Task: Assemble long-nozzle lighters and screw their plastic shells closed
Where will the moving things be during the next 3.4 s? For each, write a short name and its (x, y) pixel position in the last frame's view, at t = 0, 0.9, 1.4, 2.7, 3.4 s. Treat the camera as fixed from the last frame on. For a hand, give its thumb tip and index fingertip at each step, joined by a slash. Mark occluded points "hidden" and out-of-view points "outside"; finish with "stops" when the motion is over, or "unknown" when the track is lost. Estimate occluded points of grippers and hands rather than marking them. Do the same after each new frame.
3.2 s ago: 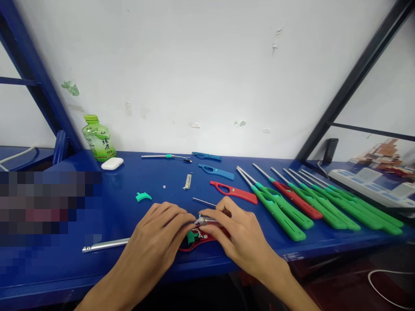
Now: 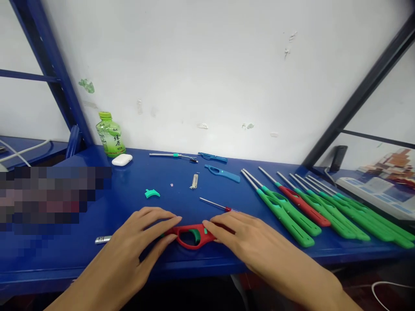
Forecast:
red long-nozzle lighter: (184, 234) (179, 235) (179, 237) (186, 222) (186, 222)
red shell half: (202, 234) (202, 235) (203, 238) (212, 227) (212, 227)
left hand: (176, 234)/(183, 221) (162, 236)/(164, 226) (161, 240)/(175, 223) (166, 185)/(174, 181) (176, 178)/(184, 170)
right hand: (230, 237)/(203, 231) (226, 241)/(199, 228) (219, 245)/(202, 224) (227, 168)/(226, 164) (223, 182)/(223, 177)

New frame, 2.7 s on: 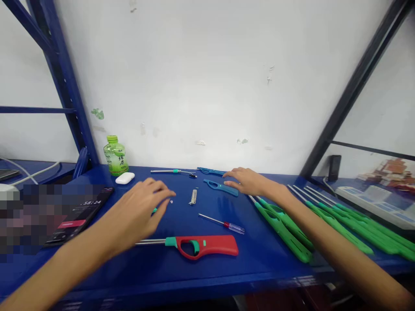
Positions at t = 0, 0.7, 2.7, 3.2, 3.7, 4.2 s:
blue shell half: (222, 187) (223, 195) (222, 205) stops
blue shell half: (211, 171) (211, 171) (200, 263) (204, 256) stops
clear fuel tank: (194, 196) (194, 196) (194, 196) (194, 196) (194, 196) (208, 185)
left hand: (167, 202)/(174, 197) (176, 195)/(183, 186) (161, 283)/(179, 266) (173, 272)/(181, 255) (177, 269)/(180, 258) (167, 201)/(171, 198)
right hand: (225, 183)/(224, 179) (223, 196)/(222, 191) (215, 268)/(213, 248) (208, 192)/(202, 189) (199, 199)/(193, 198) (211, 190)/(208, 187)

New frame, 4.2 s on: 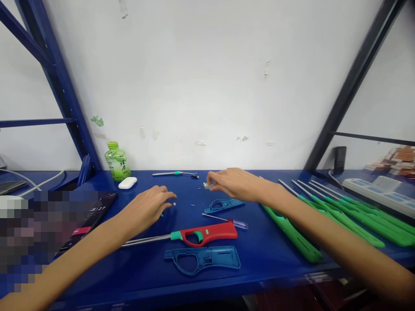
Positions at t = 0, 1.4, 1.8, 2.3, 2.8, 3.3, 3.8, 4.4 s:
clear fuel tank: (209, 185) (225, 225) (211, 237) (202, 247) (199, 256) (200, 258) (257, 206) (257, 224)
tiny white plastic part: (174, 204) hidden hidden (193, 245) (192, 252) (193, 253) hidden hidden
left hand: (170, 204)/(174, 200) (183, 196)/(181, 199) (181, 238)/(188, 245) (180, 248)/(188, 248) (176, 252)/(183, 274) (176, 250)/(181, 282) (167, 189)/(167, 184) (178, 177)/(178, 169)
right hand: (213, 190)/(210, 187) (223, 228)/(220, 227) (212, 245)/(204, 240) (204, 255)/(197, 250) (200, 269)/(197, 267) (201, 270)/(199, 270) (260, 211)/(253, 206) (259, 231)/(250, 225)

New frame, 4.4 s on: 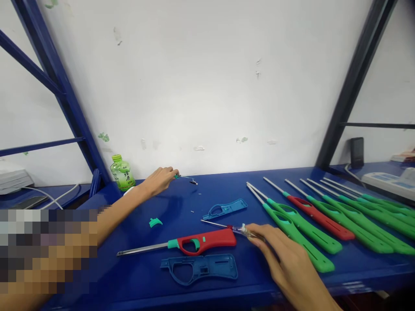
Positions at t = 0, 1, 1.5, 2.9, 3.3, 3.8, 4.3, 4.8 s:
clear fuel tank: (247, 231) (240, 273) (241, 274) (243, 278) (239, 276) (226, 264) (221, 253) (226, 253)
metal nozzle with green collar and wires: (176, 176) (138, 267) (141, 266) (142, 266) (142, 266) (144, 265) (150, 266) (150, 266)
left hand: (178, 184)/(178, 176) (147, 270)/(164, 256) (143, 278)/(169, 264) (154, 270)/(175, 259) (155, 270)/(176, 255) (156, 270)/(175, 256) (158, 271)/(172, 257) (160, 270)/(168, 262)
right hand: (255, 238)/(245, 231) (229, 268)/(231, 280) (230, 268)/(229, 280) (231, 268)/(236, 286) (224, 267)/(233, 281) (214, 262)/(218, 271) (212, 266)/(214, 268) (211, 267)/(214, 266)

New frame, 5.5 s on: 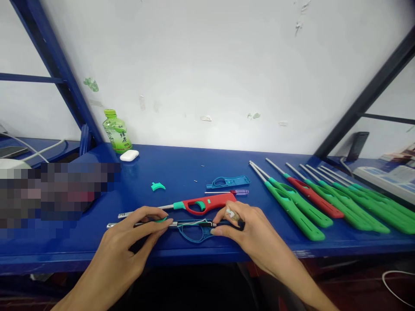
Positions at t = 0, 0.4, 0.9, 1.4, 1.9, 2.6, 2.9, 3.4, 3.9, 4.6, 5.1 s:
blue shell half: (204, 230) (204, 230) (205, 231) (205, 233) (206, 234) (206, 239) (207, 240) (207, 240) (208, 240) (212, 240) (206, 237)
clear fuel tank: (233, 216) (234, 213) (232, 219) (231, 225) (240, 227) (246, 248) (253, 264) (257, 272) (256, 266) (251, 266) (244, 257)
metal nozzle with green collar and wires: (163, 223) (164, 224) (164, 226) (161, 227) (163, 228) (164, 229) (167, 230) (168, 229) (169, 229) (166, 235) (167, 233)
left hand: (168, 226)/(174, 226) (168, 225)/(173, 223) (166, 227)/(175, 223) (162, 232)/(177, 221) (162, 232)/(177, 222) (167, 231)/(177, 225) (166, 232)/(181, 226) (170, 233)/(180, 228) (169, 234)/(177, 221) (196, 233)/(208, 234) (165, 235)/(169, 227)
right hand: (213, 229)/(216, 228) (213, 225)/(218, 228) (222, 220)/(225, 232) (226, 219)/(225, 233) (226, 220)/(229, 235) (228, 234)/(239, 251) (233, 237)/(245, 263) (232, 244)/(248, 270) (231, 243)/(250, 266) (226, 248)/(246, 266) (221, 240)/(236, 256)

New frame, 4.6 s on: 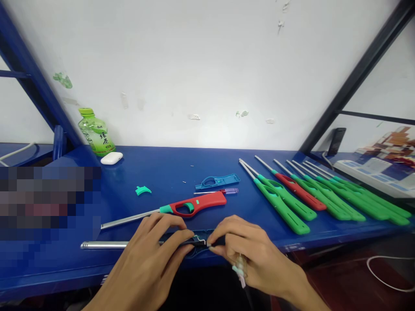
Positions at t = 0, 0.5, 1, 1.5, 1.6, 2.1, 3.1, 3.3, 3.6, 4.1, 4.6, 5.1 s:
blue shell half: (200, 244) (195, 243) (194, 241) (195, 242) (195, 243) (195, 242) (197, 238) (196, 239) (196, 238) (196, 237) (197, 235) (205, 231)
clear fuel tank: (240, 269) (232, 260) (233, 258) (234, 263) (234, 264) (234, 260) (232, 253) (233, 254) (232, 255) (230, 256) (238, 240) (243, 200)
metal nozzle with green collar and wires: (149, 244) (152, 242) (155, 233) (155, 235) (154, 236) (152, 236) (148, 237) (148, 238) (148, 237) (148, 236) (143, 234) (144, 234)
left hand: (183, 239)/(196, 239) (148, 245)/(154, 234) (151, 233)/(161, 231) (150, 236)/(156, 239) (149, 237)/(156, 239) (141, 241)/(160, 242) (178, 228)/(186, 226) (177, 227)/(184, 232) (173, 227)/(184, 231) (172, 220)/(179, 218) (146, 187)/(147, 188) (151, 195)/(152, 190)
right hand: (215, 252)/(235, 270) (209, 243)/(225, 260) (213, 240)/(230, 261) (212, 241)/(230, 260) (213, 240)/(230, 260) (214, 239)/(230, 260) (214, 237)/(224, 255) (214, 236)/(228, 255) (214, 237)/(228, 256) (211, 236)/(222, 253) (215, 231)/(234, 245) (237, 205)/(242, 216)

